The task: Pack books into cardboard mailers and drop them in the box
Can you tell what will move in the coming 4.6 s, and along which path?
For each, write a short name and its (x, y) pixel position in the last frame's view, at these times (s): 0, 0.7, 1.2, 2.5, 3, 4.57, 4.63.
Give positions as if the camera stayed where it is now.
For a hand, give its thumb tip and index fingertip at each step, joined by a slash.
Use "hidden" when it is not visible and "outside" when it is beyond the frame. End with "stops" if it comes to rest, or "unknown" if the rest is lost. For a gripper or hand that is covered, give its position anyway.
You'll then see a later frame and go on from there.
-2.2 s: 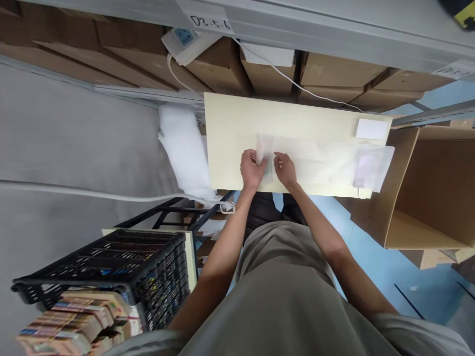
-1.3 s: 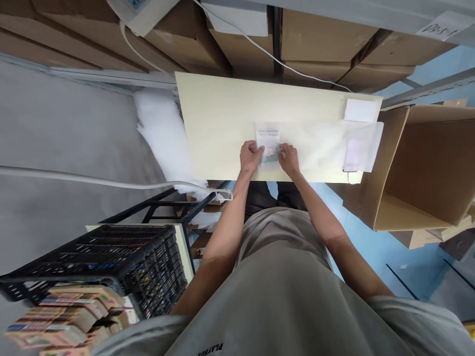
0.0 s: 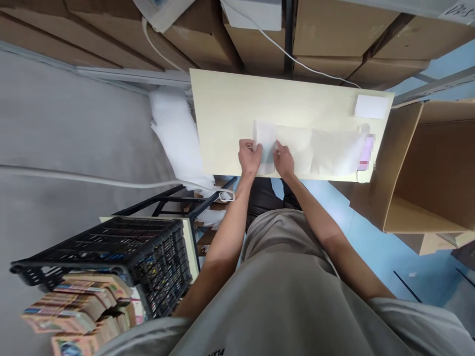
book in white foam wrap: (265, 145) (286, 146) (255, 145) (280, 142) (291, 145) (268, 141) (252, 134)
left hand: (259, 145)/(253, 143) (280, 148)/(276, 143) (253, 149)/(243, 143) (284, 149)/(275, 143) (285, 148)/(280, 143) (262, 148)/(258, 141) (249, 144)/(243, 136)
right hand: (275, 149)/(276, 141) (294, 150)/(296, 137) (261, 151)/(264, 143) (288, 147)/(284, 144) (301, 150)/(302, 140) (274, 146)/(278, 146) (260, 140)/(265, 139)

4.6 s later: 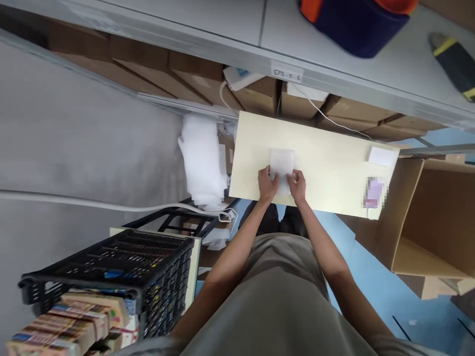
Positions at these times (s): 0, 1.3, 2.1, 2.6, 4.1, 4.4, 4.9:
book in white foam wrap: (282, 168) (257, 142) stops
small cardboard mailer box: hidden hidden outside outside outside (315, 350) (322, 221)
left hand: (276, 175)/(272, 167) (156, 286)/(159, 286) outside outside outside (246, 259)/(229, 252) (272, 187)/(270, 173)
right hand: (288, 174)/(291, 172) (212, 249)/(217, 230) outside outside (331, 322)/(335, 272) (360, 243)/(361, 228) (343, 203)/(346, 195)

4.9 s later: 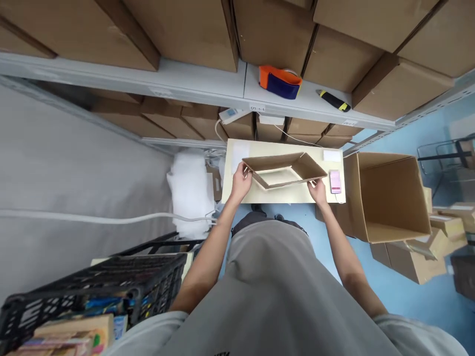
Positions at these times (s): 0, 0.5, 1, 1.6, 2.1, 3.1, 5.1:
small cardboard mailer box: (284, 171) (274, 161) (282, 161) (280, 159) (283, 155) (285, 164) (283, 167)
left hand: (254, 171)/(251, 162) (258, 168)/(251, 158) (264, 172)/(265, 162) (271, 173)/(271, 171) (272, 161)/(256, 141) (276, 162)/(262, 151) (266, 162)/(261, 159)
right hand: (306, 180)/(308, 177) (305, 172)/(308, 172) (300, 168)/(300, 164) (289, 171)/(291, 164) (298, 162)/(307, 149) (299, 162)/(305, 156) (302, 167)/(297, 164)

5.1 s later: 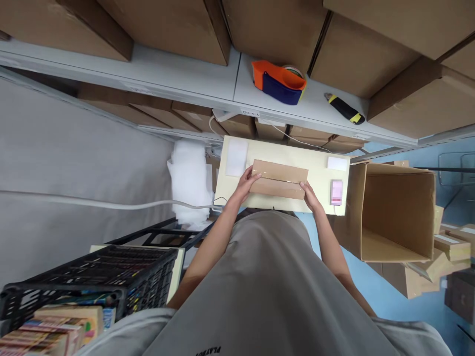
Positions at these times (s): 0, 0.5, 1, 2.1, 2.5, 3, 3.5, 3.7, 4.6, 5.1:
small cardboard mailer box: (279, 180) (281, 173) (279, 176) (258, 181) stops
orange and blue tape dispenser: (279, 82) (279, 82) (279, 82) (280, 97) (282, 161) (271, 199) (280, 205) (281, 201) (291, 180) (286, 176)
right hand: (301, 182)/(296, 176) (305, 173)/(298, 170) (300, 177)/(302, 173) (275, 117)/(280, 108) (268, 185)/(268, 165) (276, 206)/(274, 201) (290, 207)/(283, 204) (291, 206)/(284, 202) (295, 192)/(304, 191) (287, 182)/(300, 187)

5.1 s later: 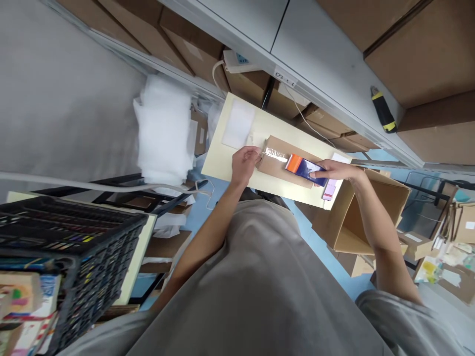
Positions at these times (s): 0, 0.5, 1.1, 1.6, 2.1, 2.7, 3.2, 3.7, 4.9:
small cardboard mailer box: (284, 162) (284, 162) (291, 166) (298, 167) (298, 166) (293, 165) (294, 165) (294, 165) (303, 155)
orange and blue tape dispenser: (307, 169) (302, 165) (306, 169) hidden hidden (325, 185) (359, 100) (349, 70) (349, 69)
left hand: (261, 149)/(258, 151) (259, 151)/(259, 152) (281, 180)/(287, 141) (279, 180)/(285, 143) (282, 180)/(285, 143) (276, 178)/(285, 141) (332, 160)/(355, 116) (307, 144)/(307, 111) (272, 153)/(270, 148)

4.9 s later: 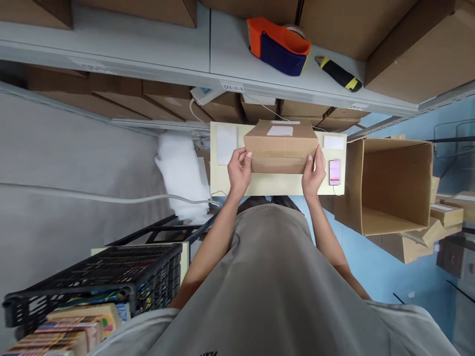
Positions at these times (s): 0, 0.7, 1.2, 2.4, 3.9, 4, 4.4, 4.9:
book in white foam wrap: (226, 143) (226, 143) (226, 143) (226, 143) (214, 145) (205, 142) (229, 135) (277, 158)
small cardboard mailer box: (280, 145) (276, 156) (275, 152) (277, 161) stops
left hand: (250, 153)/(249, 150) (248, 162)/(251, 158) (239, 154)/(249, 159) unknown
right hand: (308, 160)/(315, 144) (303, 160)/(299, 162) (313, 159)/(297, 164) (310, 165)/(314, 162) (211, 144)/(219, 151) unknown

